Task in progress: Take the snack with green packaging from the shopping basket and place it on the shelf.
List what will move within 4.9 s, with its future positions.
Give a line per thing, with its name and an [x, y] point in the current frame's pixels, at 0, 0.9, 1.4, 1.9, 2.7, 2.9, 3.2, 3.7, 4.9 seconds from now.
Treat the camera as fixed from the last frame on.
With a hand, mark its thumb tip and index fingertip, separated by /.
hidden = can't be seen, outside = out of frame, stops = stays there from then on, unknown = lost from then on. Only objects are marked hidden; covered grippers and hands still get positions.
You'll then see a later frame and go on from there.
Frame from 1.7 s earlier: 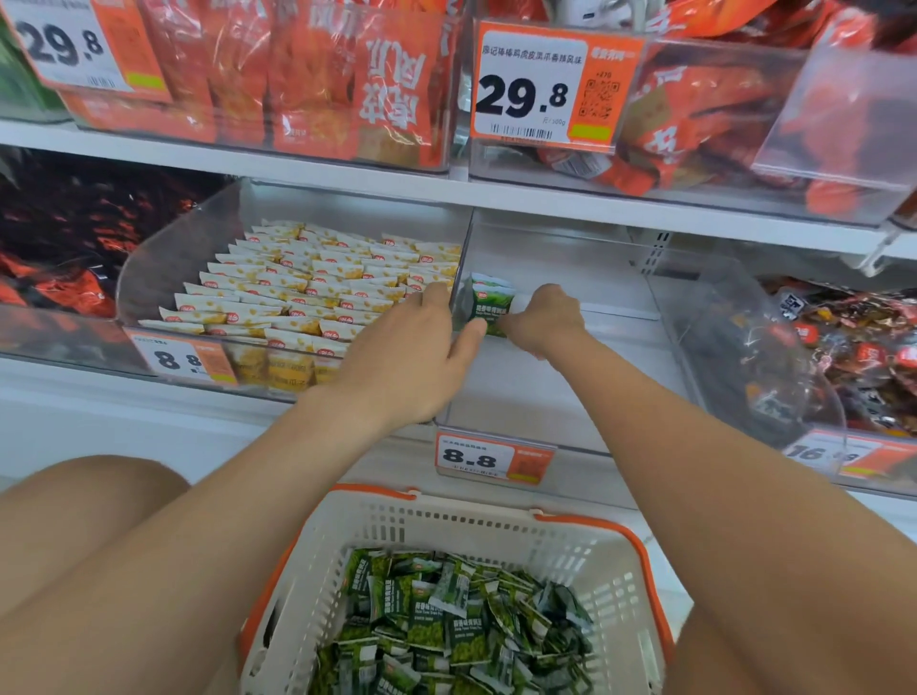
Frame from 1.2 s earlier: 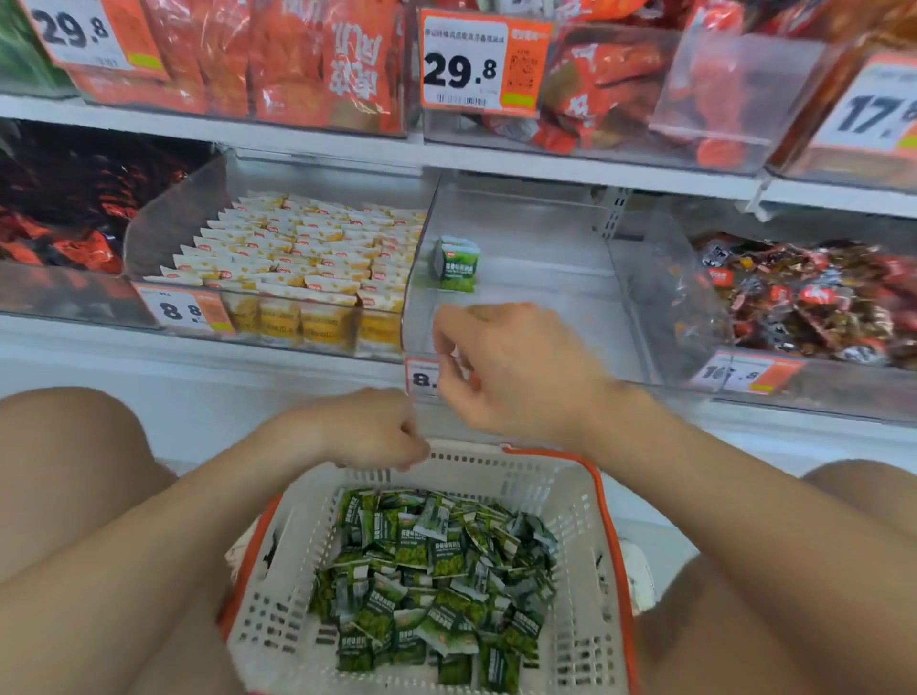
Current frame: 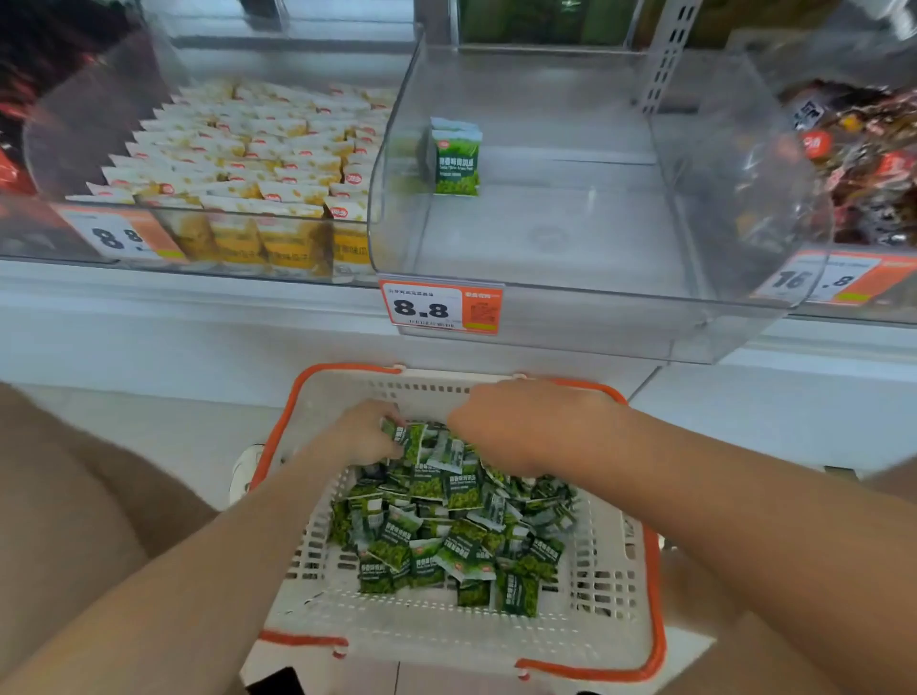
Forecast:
green snack packet: [398, 434] [442, 306] [483, 185] [462, 177] [445, 170] [454, 168] stops
left hand: [399, 454]/[400, 428] [400, 285]/[416, 272] [405, 212]/[375, 134] [391, 221]/[385, 168] [383, 167]/[362, 135] [342, 214]/[329, 228] [375, 420]/[367, 435] [362, 457]/[373, 420] [397, 424]/[389, 389]
right hand: [493, 429]/[471, 431] [440, 305]/[430, 307] [463, 167]/[494, 188] [445, 175]/[484, 145] [453, 147]/[459, 171] [418, 160]/[432, 188] [413, 430]/[426, 417] [439, 420]/[440, 412] [406, 400]/[445, 396]

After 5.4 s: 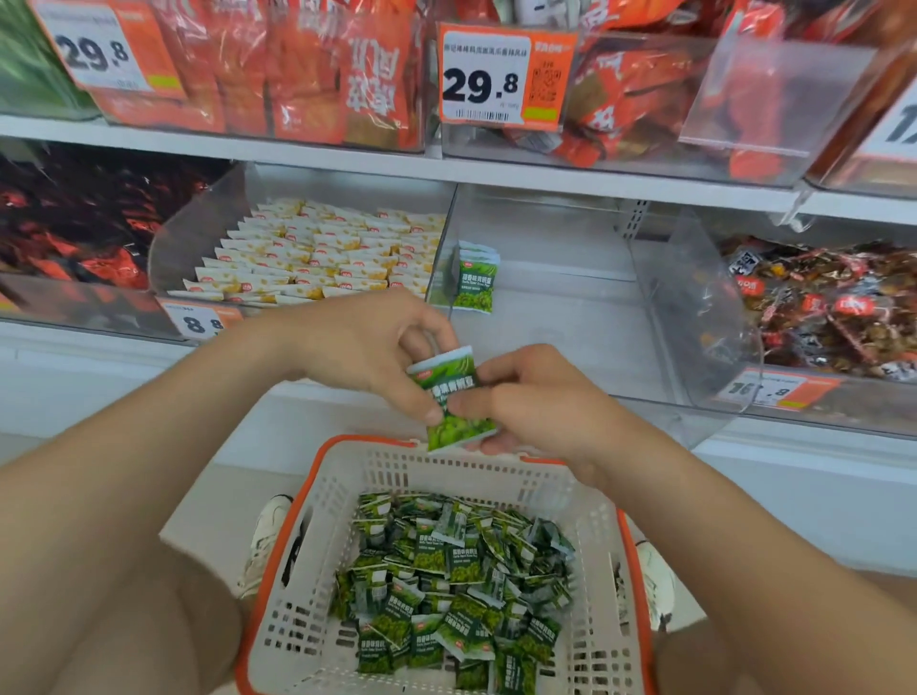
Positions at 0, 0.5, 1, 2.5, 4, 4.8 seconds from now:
green snack packet: [453, 400] [484, 308] [471, 297] stops
green snack packet: hidden hidden hidden hidden [454, 487] [503, 291]
left hand: [435, 424]/[451, 381] [457, 305]/[430, 265] [438, 309]/[421, 309] [392, 535]/[390, 548] [441, 488]/[462, 466] [442, 286]/[440, 264]
right hand: [452, 406]/[450, 407] [481, 314]/[493, 317] [468, 300]/[490, 295] [479, 543]/[477, 540] [469, 512]/[502, 479] [498, 294]/[533, 298]

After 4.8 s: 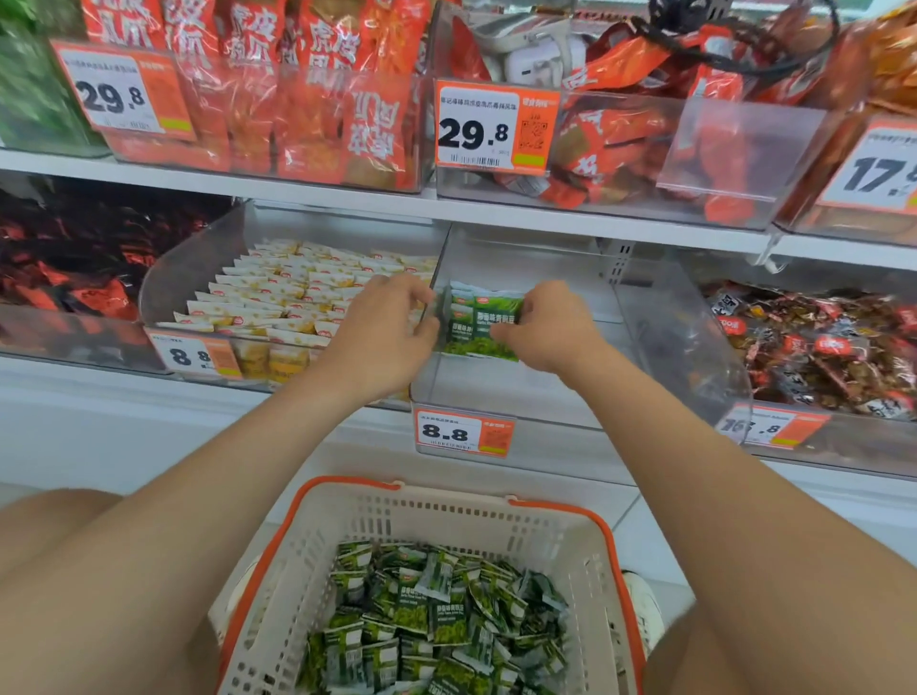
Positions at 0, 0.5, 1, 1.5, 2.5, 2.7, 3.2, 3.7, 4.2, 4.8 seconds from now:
green snack packet: [494, 327] [466, 342] [461, 344] [464, 345] [464, 345] [464, 345] [464, 345] [464, 345] hidden hidden
green snack packet: hidden hidden hidden hidden hidden hidden [408, 547] [449, 455] [478, 348] [458, 349]
left hand: [435, 319]/[433, 298] [431, 350]/[421, 320] [432, 342]/[419, 321] [442, 430]/[399, 450] [353, 636]/[357, 591] [349, 649]/[352, 646] [414, 542]/[419, 530] [416, 433]/[458, 453] [467, 362]/[466, 348] [424, 335]/[417, 320]
right hand: [490, 329]/[524, 334] [459, 346]/[490, 328] [474, 356]/[477, 364] [471, 408]/[469, 416] [474, 567]/[467, 566] [473, 572]/[467, 573] [483, 547]/[448, 526] [464, 455]/[478, 461] [471, 352]/[473, 356] [456, 352]/[477, 348]

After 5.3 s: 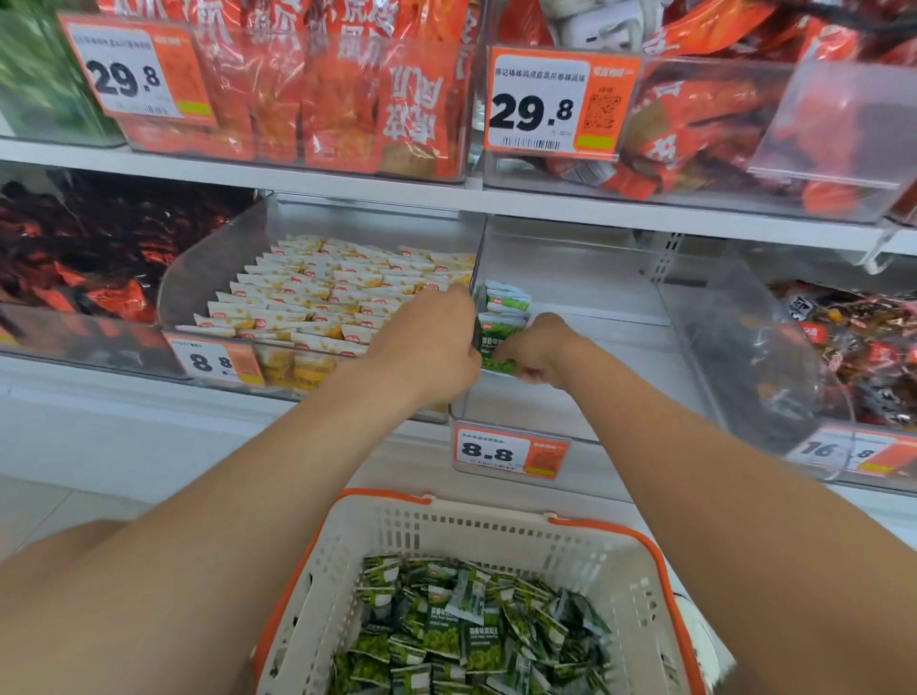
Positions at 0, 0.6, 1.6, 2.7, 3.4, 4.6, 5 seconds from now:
green snack packet: [443, 632] [443, 632] hidden [535, 579] [551, 356] [494, 359] [502, 373]
left hand: [462, 341]/[458, 324] [462, 340]/[458, 328] [445, 619]/[439, 628] [525, 618]/[523, 572] [498, 371]/[496, 355] [469, 365]/[449, 333] [495, 535]/[467, 541]
right hand: [496, 359]/[513, 347] [500, 364]/[506, 349] [547, 602]/[528, 571] [569, 575]/[582, 558] [558, 360]/[572, 364] [515, 358]/[517, 357] [537, 500]/[546, 484]

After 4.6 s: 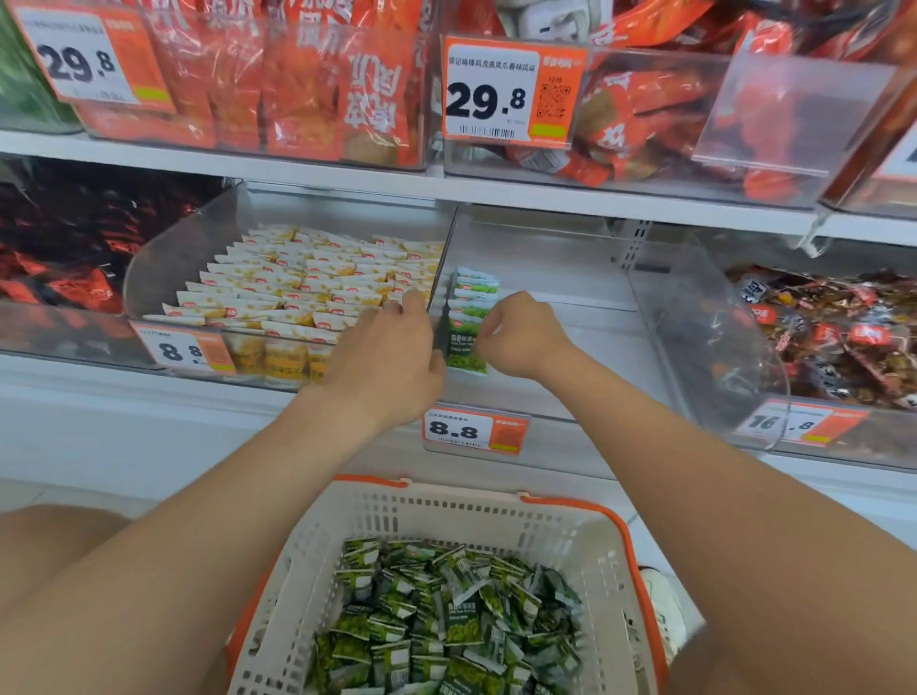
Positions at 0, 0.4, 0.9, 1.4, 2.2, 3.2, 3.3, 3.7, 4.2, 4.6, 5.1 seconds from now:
green snack packet: [461, 620] [461, 620] [465, 620] [468, 619] [522, 530] [466, 357] [468, 353] [464, 348] [470, 352] stops
left hand: [435, 349]/[416, 318] [460, 510]/[432, 516] [455, 635]/[454, 639] [455, 636]/[446, 610] [504, 554]/[499, 535] [428, 334]/[428, 301] [431, 335]/[429, 299] [426, 334]/[431, 301] [432, 333]/[429, 291] [479, 572]/[442, 571] [481, 638]/[501, 591]
right hand: [484, 343]/[486, 342] [496, 474]/[506, 459] [545, 572]/[537, 562] [535, 559]/[532, 556] [528, 537]/[567, 514] [458, 369]/[479, 352] [461, 363]/[490, 338] [464, 358]/[481, 346] [491, 347]/[518, 350] [522, 519]/[530, 497] [568, 590]/[554, 582]

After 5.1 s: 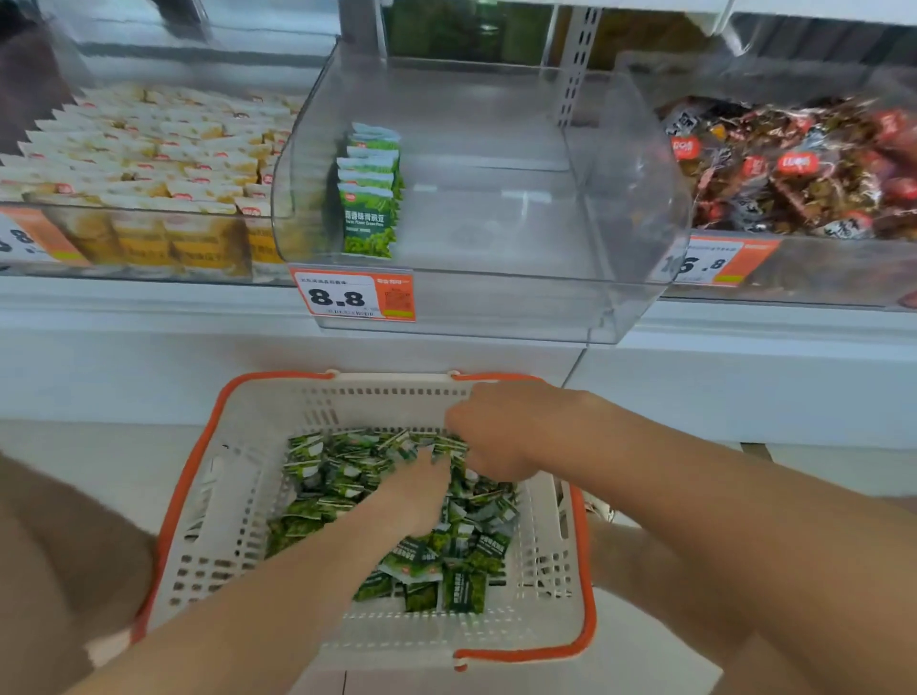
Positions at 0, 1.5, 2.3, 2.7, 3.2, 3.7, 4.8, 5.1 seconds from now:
left hand: [418, 503]/[439, 463] [344, 224]/[371, 218] [295, 226]/[279, 197] [291, 227]/[281, 199] [289, 224]/[283, 202] [276, 214]/[249, 232] [315, 518]/[324, 520] [335, 534]/[342, 536]
right hand: [477, 447]/[466, 442] [359, 221]/[380, 243] [353, 240]/[380, 221] [354, 228]/[388, 194] [345, 229]/[380, 209] [385, 187]/[401, 176] [417, 453]/[412, 452] [422, 454]/[419, 457]

